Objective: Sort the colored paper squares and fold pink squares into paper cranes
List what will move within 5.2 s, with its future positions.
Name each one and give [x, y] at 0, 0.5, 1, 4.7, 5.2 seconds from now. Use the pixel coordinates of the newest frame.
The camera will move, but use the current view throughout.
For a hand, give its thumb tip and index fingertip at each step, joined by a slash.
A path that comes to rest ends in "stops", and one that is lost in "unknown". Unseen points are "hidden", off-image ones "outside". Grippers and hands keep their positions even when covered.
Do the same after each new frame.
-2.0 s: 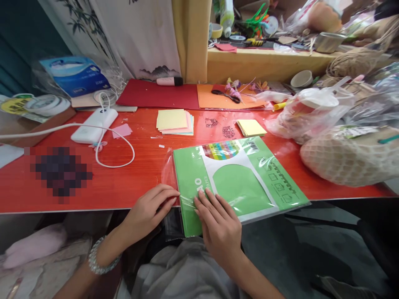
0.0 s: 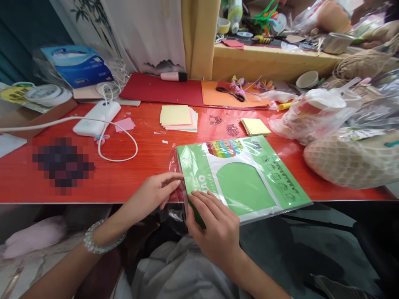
pink paper pack with flower print: hidden hidden hidden outside [219, 62]
black scissors bunched with pink flowers: [233, 90] [233, 90] [233, 90] hidden [294, 66]
left hand: [182, 181]/[185, 181] [187, 179]/[185, 189] [173, 175]/[179, 164] outside [205, 45]/[206, 44]
right hand: [192, 206]/[187, 199] [208, 206]/[201, 200] [189, 244]/[196, 210] unknown

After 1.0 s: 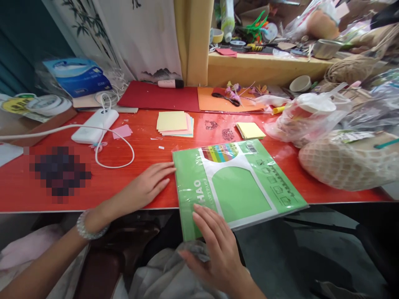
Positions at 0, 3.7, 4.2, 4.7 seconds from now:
pink paper pack with flower print: hidden [220, 9] [213, 69] [229, 93]
black scissors bunched with pink flowers: [229, 96] hidden [286, 71] [258, 84]
left hand: [168, 180]/[175, 169] [185, 1]/outside [198, 55]/[200, 54] [217, 100]/[215, 89]

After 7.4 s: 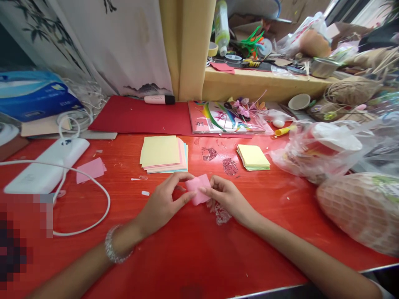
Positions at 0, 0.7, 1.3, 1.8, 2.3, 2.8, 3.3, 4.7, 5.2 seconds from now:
folded pink paper square: [199, 189] [198, 194] [201, 193] [198, 196] [198, 193] [194, 208] [196, 213] [203, 206] [205, 210]
left hand: [193, 191]/[193, 181] [190, 181]/[191, 182] [193, 187]/[190, 194] [192, 187]/[192, 183] [191, 184]/[190, 186] [196, 193]/[197, 199] [197, 196]/[196, 199] [196, 200]/[196, 197] [195, 202]/[191, 209]
right hand: [200, 188]/[210, 193] [207, 180]/[211, 186] [201, 203]/[198, 187] [199, 192]/[196, 183] [200, 191]/[202, 195] [196, 202]/[206, 208] [195, 201]/[200, 203] [205, 190]/[208, 199] [205, 190]/[209, 200]

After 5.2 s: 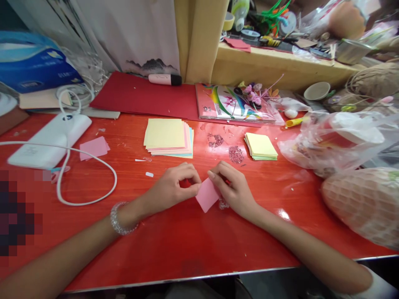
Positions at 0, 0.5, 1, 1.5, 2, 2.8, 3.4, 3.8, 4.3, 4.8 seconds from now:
folded pink paper square: [208, 194] [204, 199] [203, 204] [212, 192] [213, 194] [208, 200] [207, 198] [206, 198] [205, 201] [209, 187]
left hand: [200, 185]/[196, 191] [200, 184]/[201, 185] [201, 190]/[197, 196] [199, 193]/[193, 197] [194, 184]/[193, 188] [200, 193]/[194, 195] [198, 185]/[196, 189] [201, 189]/[197, 191] [200, 189]/[196, 191] [199, 186]/[191, 190]
right hand: [211, 173]/[215, 184] [208, 179]/[210, 188] [204, 185]/[206, 194] [210, 177]/[214, 188] [210, 180]/[214, 187] [206, 184]/[210, 193] [205, 181]/[209, 191] [205, 178]/[209, 189] [202, 186]/[209, 194] [209, 171]/[216, 183]

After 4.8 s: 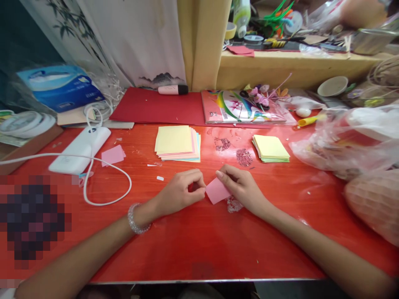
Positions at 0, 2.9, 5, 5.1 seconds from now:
folded pink paper square: [218, 190] [202, 180] stops
black smartphone: [32, 218] [49, 215] [91, 243] [104, 243]
left hand: [206, 189]/[199, 193] [5, 202]/[12, 197] [35, 225]/[57, 217] [53, 220]/[67, 215]

